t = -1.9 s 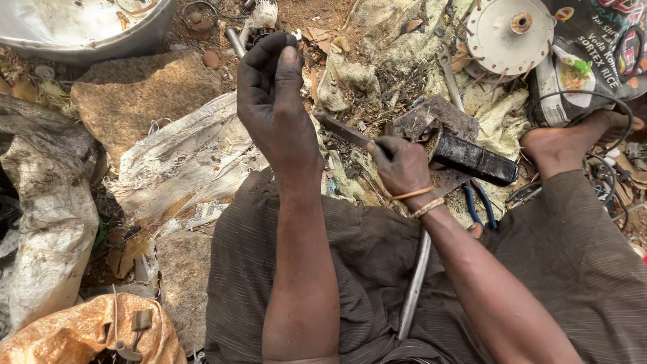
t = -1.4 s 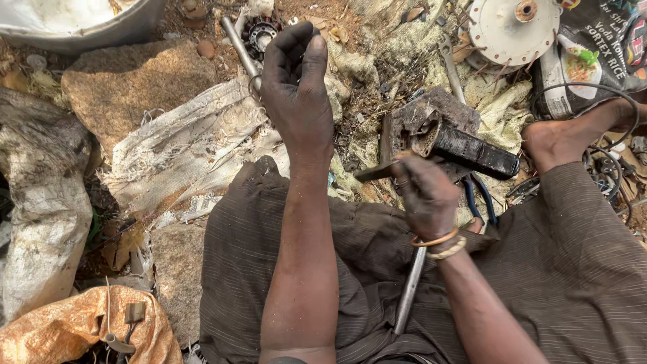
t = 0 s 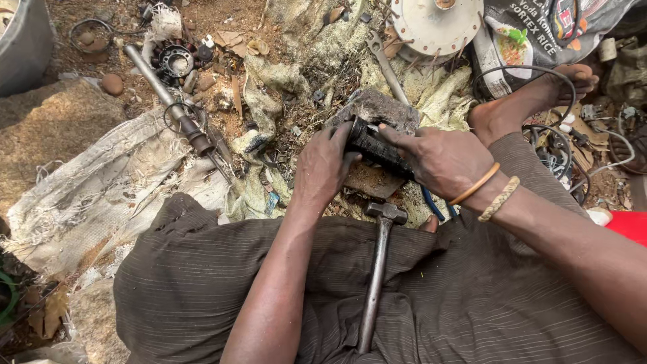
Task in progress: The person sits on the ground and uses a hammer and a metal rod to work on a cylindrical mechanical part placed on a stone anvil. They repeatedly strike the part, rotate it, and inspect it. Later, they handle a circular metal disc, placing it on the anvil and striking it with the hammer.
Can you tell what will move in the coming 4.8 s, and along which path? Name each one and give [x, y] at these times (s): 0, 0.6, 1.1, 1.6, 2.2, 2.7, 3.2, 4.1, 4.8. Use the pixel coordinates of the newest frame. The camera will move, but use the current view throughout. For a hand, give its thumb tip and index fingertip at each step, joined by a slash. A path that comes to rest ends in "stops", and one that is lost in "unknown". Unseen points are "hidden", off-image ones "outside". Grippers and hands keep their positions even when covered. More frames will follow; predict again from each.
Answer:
black metal cylinder: [384, 150] [383, 148] [390, 154] [396, 155] [407, 166] [408, 167] [408, 166] [360, 160] [361, 159]
flat metal blade: [382, 135] [404, 145] [386, 135] [430, 162] [463, 179] [434, 175] [462, 169] [431, 171] [431, 171]
left hand: [359, 150]/[351, 123] [358, 149]/[351, 132] [363, 155]/[353, 141] [362, 156]/[351, 142] [365, 170]/[352, 137] [365, 173]/[351, 139] [365, 170]/[353, 140] [322, 160]/[298, 150] [324, 156]/[301, 148]
right hand: [411, 154]/[386, 126] [422, 173]/[389, 135] [423, 158]/[394, 132] [446, 178]/[411, 149] [485, 204]/[462, 168] [451, 192]/[445, 176] [457, 186]/[458, 171] [401, 199]/[400, 185] [403, 182]/[408, 170]

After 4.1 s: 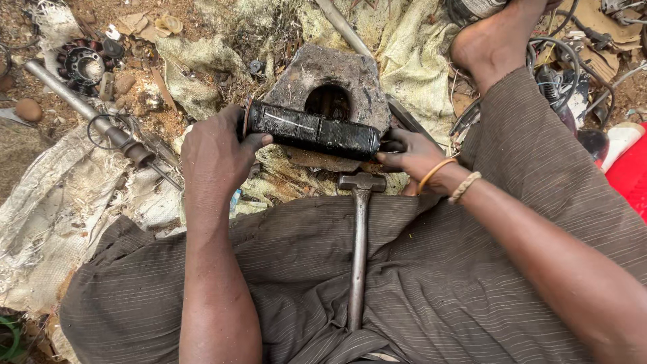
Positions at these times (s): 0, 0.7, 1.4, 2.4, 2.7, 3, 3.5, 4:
black metal cylinder: [312, 130] [322, 126] [319, 127] [311, 120] [309, 120] [321, 125] [322, 128] [325, 112]
left hand: [274, 139]/[245, 133] [276, 133]/[250, 129] [279, 132]/[254, 124] [284, 124]/[257, 124] [283, 127]/[258, 128] [280, 126]/[255, 121] [281, 136]/[258, 129] [253, 92]/[252, 84]
right hand: [382, 158]/[381, 142] [383, 138]/[389, 122] [403, 94]/[397, 80] [336, 138]/[329, 103] [339, 139]/[330, 104] [427, 116]/[433, 99] [411, 109]/[404, 111] [376, 139]/[391, 106]

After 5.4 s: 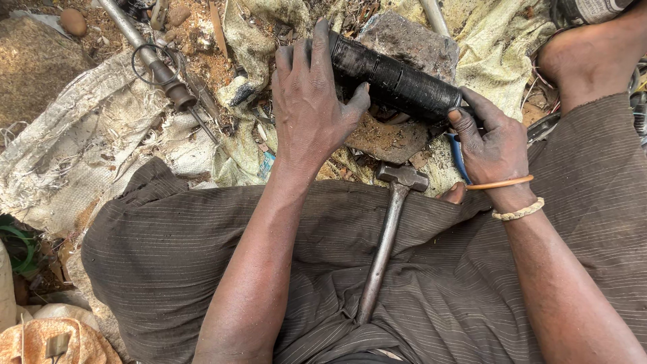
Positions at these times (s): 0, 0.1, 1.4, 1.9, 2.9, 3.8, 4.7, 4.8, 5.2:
black metal cylinder: [392, 80] [393, 80] [395, 81] [397, 71] [397, 71] [379, 74] stops
left hand: [363, 89]/[321, 28] [363, 89]/[321, 29] [364, 86]/[317, 30] [361, 73]/[323, 10] [363, 69]/[328, 9] [342, 77]/[298, 27] [347, 75]/[301, 21] stops
right hand: [450, 113]/[463, 91] [448, 112]/[462, 90] [447, 116]/[461, 92] [455, 101]/[462, 84] [456, 100]/[462, 83] [423, 114]/[440, 86] [425, 114]/[443, 89] [430, 112]/[447, 87] [427, 114]/[448, 83]

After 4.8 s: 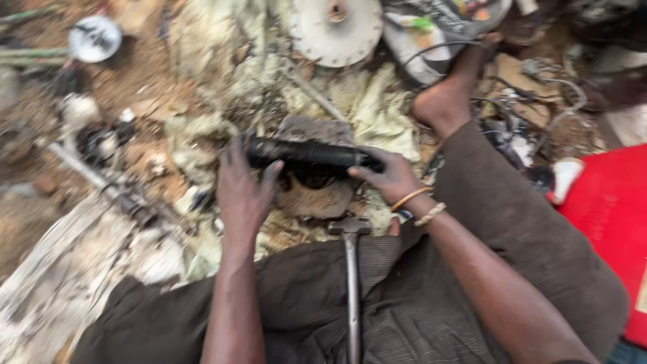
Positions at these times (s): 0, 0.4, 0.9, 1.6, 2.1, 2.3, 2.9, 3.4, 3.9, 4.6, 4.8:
black metal cylinder: [308, 157] [305, 157] [305, 157] [309, 156] [309, 156] [308, 153] [314, 154] [313, 151] [419, 149] [385, 226] [427, 158]
olive green cloth: hidden hidden hidden [415, 37] [445, 8] stops
left hand: [280, 163]/[234, 136] [279, 165]/[233, 134] [280, 163]/[233, 132] [266, 168]/[244, 131] [252, 154]/[245, 131] [249, 151]/[238, 142] [245, 146]/[250, 146] [233, 140]/[251, 152] [226, 139]/[251, 134] [210, 142]/[224, 129] [208, 142]/[223, 127]
right hand: [351, 172]/[360, 150] [349, 174]/[358, 148] [357, 165]/[370, 138] outside/[457, 9] [376, 185]/[397, 143] [346, 188]/[362, 135] [353, 185]/[365, 139] [358, 187]/[386, 122] [428, 143]/[485, 46] [403, 240]/[426, 157] [417, 208]/[452, 111]

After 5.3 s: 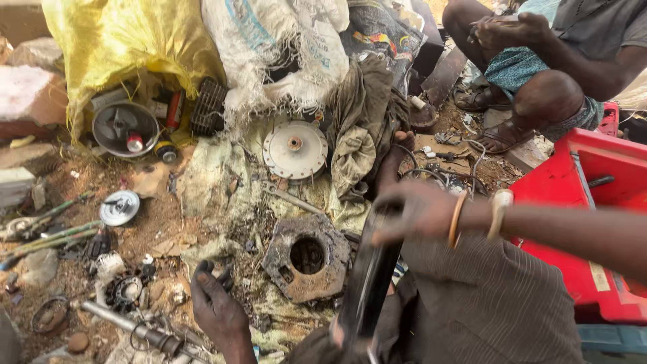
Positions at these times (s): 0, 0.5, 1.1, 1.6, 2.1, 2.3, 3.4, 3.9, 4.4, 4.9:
left hand: [200, 274]/[203, 262] [209, 270]/[206, 259] [196, 281]/[199, 266] [96, 324]/[122, 300] [132, 322]/[157, 292] [136, 323]/[161, 291] [142, 314]/[173, 283] [148, 312]/[175, 280] stops
right hand: [374, 238]/[381, 218] [383, 191]/[379, 168] [367, 341]/[350, 314] [380, 340]/[358, 311] [388, 341]/[364, 310] [387, 344]/[362, 310] [388, 342]/[365, 310] stops

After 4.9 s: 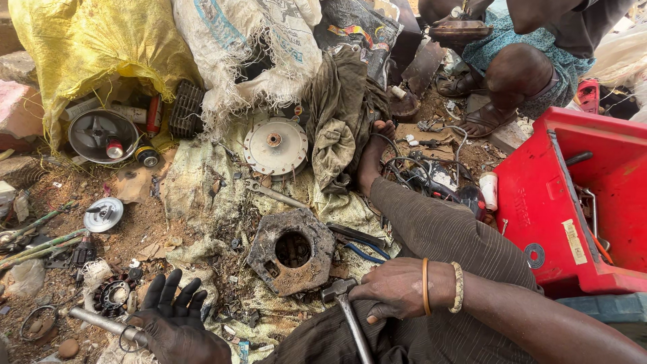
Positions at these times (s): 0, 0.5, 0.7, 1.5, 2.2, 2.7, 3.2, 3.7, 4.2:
olive green cloth: [342, 116] [342, 116] [342, 116] [342, 116] [342, 116] [339, 115] [331, 175] [320, 257] [305, 253]
left hand: [132, 314]/[161, 283] [132, 312]/[161, 282] [135, 314]/[163, 279] outside outside/[150, 350] [244, 296]/[230, 287] [252, 274]/[235, 260] [321, 251]/[318, 226] [282, 237]/[240, 241]
right hand: [372, 325]/[352, 299] [373, 325]/[353, 301] [374, 324]/[354, 299] [386, 287]/[366, 261] [398, 262]/[365, 223] [335, 164]/[328, 135] unknown

